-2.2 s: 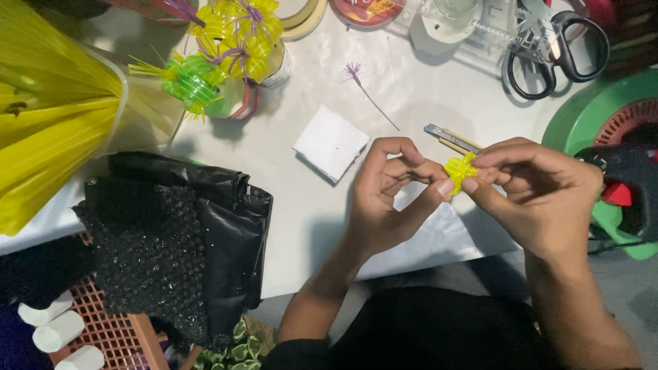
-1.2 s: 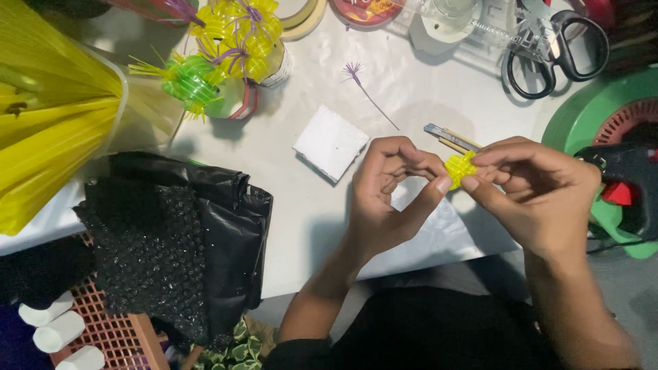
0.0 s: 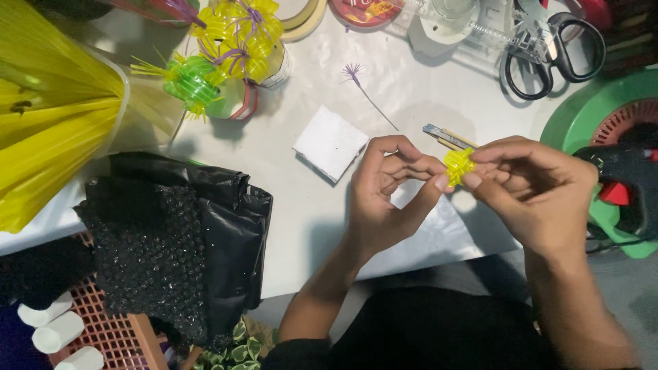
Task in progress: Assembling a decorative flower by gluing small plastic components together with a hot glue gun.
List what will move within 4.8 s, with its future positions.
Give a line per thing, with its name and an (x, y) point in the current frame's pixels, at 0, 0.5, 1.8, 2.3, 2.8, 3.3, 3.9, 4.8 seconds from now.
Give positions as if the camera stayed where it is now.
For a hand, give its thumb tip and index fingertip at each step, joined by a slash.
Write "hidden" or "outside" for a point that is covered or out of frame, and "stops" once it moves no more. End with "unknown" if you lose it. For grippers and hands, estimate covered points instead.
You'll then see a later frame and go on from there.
yellow woven plastic flower: (459, 164) (455, 161) (455, 177) (453, 179) (456, 183) (461, 182) stops
left hand: (443, 180)/(415, 164) (438, 174)/(409, 158) (444, 182)/(445, 175) (447, 183)/(446, 176) stops
right hand: (463, 176)/(477, 158) (476, 160)/(476, 142) (467, 182)/(484, 151) (466, 176)/(472, 169) (465, 185)/(471, 172) (480, 188)/(491, 166) (465, 237)/(466, 199) (481, 236)/(486, 188)

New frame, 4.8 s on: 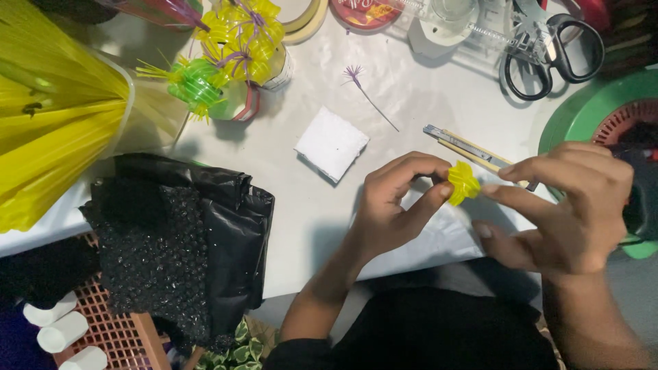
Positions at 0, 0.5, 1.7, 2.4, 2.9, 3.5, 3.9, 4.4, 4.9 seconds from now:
yellow woven plastic flower: (463, 182) (461, 180) (456, 176) (458, 179) (458, 179) (456, 177) (435, 158) (421, 152) (416, 155)
left hand: (447, 184)/(448, 178) (445, 182)/(447, 176) (443, 181)/(444, 174) (446, 185)/(444, 176) (443, 183)/(445, 176) (439, 179)/(442, 172) (421, 164)/(419, 156) (405, 158)/(405, 147) (404, 161)/(400, 148)
right hand: (480, 234)/(485, 187) (496, 230)/(507, 189) (462, 198)/(464, 193) (476, 190)/(468, 186) (459, 179)/(501, 175) (462, 198)/(478, 186) (498, 175)/(529, 182) (465, 185)/(473, 183) (409, 256)/(426, 252)

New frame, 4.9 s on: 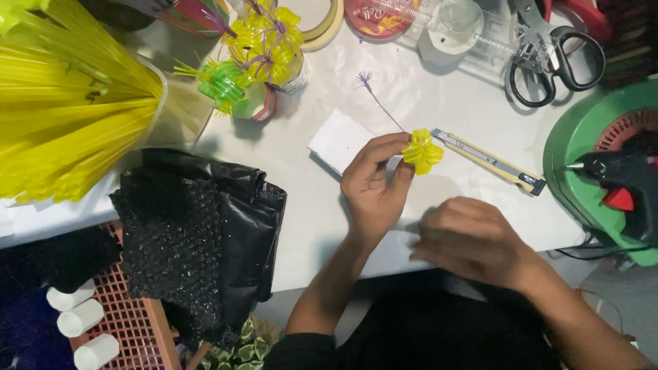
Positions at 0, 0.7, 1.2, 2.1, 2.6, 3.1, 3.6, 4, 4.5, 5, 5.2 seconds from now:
yellow woven plastic flower: (423, 152) (378, 146) (419, 152) (433, 155) (428, 155) (433, 158) (435, 158) (435, 156) (436, 159) (433, 156) (438, 161)
purple frayed stamen on wire stem: (375, 100) (376, 101) (587, 111) (508, 151) (506, 151) (504, 126) (517, 136) (513, 136) (531, 139) (525, 119) (498, 105)
left hand: (411, 158)/(408, 146) (371, 157)/(363, 144) (403, 162)/(400, 146) (421, 163)/(419, 150) (421, 164)/(419, 150) (426, 165)/(422, 152) (426, 166)/(421, 152) (421, 164)/(422, 155) (419, 165)/(420, 161) (429, 165)/(419, 158) (433, 167)/(421, 161)
right hand: (414, 249)/(430, 245) (398, 122)/(400, 115) (501, 144)/(529, 142) (447, 153)/(467, 156) (446, 152)/(465, 154) (446, 142)/(465, 143) (449, 149)/(468, 144) (447, 144)/(471, 153) (459, 145)/(480, 154) (461, 140)/(491, 142) (461, 135)/(473, 129)

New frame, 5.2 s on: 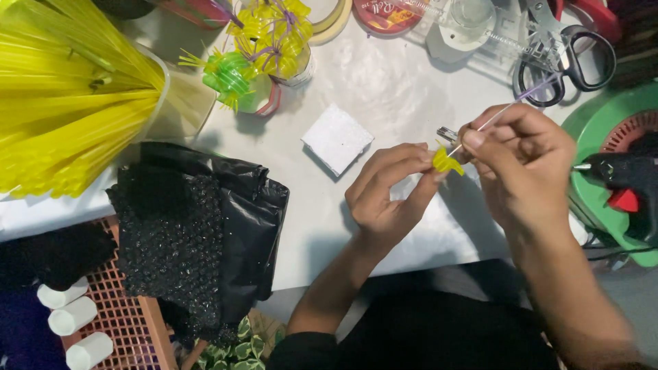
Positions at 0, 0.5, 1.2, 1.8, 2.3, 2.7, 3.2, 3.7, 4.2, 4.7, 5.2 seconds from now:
yellow woven plastic flower: (445, 162) (447, 166) (448, 175) (445, 173) (441, 176) (442, 176) (437, 176) (440, 173) (442, 178) (442, 180) (432, 170)
purple frayed stamen on wire stem: (507, 107) (458, 129) (561, 169) (529, 220) (547, 199) (545, 199) (538, 193) (519, 200) (504, 189) (471, 187) (460, 169)
left hand: (440, 169)/(427, 163) (439, 177)/(432, 165) (435, 177)/(436, 165) (425, 179)/(424, 169) (428, 176)/(430, 167) (429, 176)/(432, 166) (429, 181)/(431, 164) (428, 177)/(429, 165) (429, 187)/(433, 168) (433, 186)/(434, 169) (423, 176)/(420, 160)
right hand: (467, 137)/(479, 131) (455, 149)/(448, 142) (483, 162)/(509, 166) (466, 183)/(490, 197) (476, 175)/(507, 184) (472, 180)/(502, 186) (468, 179)/(471, 188) (452, 172)/(469, 173) (459, 179)/(469, 170) (450, 186)/(468, 169) (468, 164)/(488, 137)

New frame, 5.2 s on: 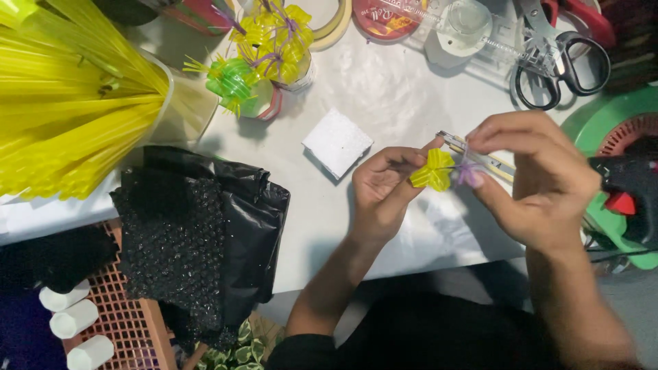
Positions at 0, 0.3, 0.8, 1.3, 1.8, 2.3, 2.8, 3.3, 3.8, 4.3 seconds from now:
yellow woven plastic flower: (432, 172) (424, 167) (420, 161) (415, 151) (414, 153) (415, 153) (412, 152) (415, 155) (430, 141) (424, 147)
purple frayed stamen on wire stem: (460, 171) (443, 171) (436, 156) (423, 142) (419, 147) (420, 146) (418, 146) (423, 149) (434, 134) (422, 143)
left hand: (423, 177)/(421, 162) (414, 181)/(407, 164) (413, 176)/(402, 163) (412, 165)/(403, 149) (409, 165)/(402, 150) (415, 163)/(408, 148) (411, 159)/(407, 144) (415, 163)/(408, 144) (426, 160)/(412, 147) (430, 161)/(417, 150)
right hand: (468, 165)/(487, 139) (428, 178)/(435, 156) (411, 166)/(419, 170) (407, 166)/(410, 170) (404, 169)/(410, 172) (406, 167)/(409, 172) (407, 166)/(410, 175) (407, 175)/(415, 170) (420, 168)/(425, 169) (418, 164)/(420, 177)

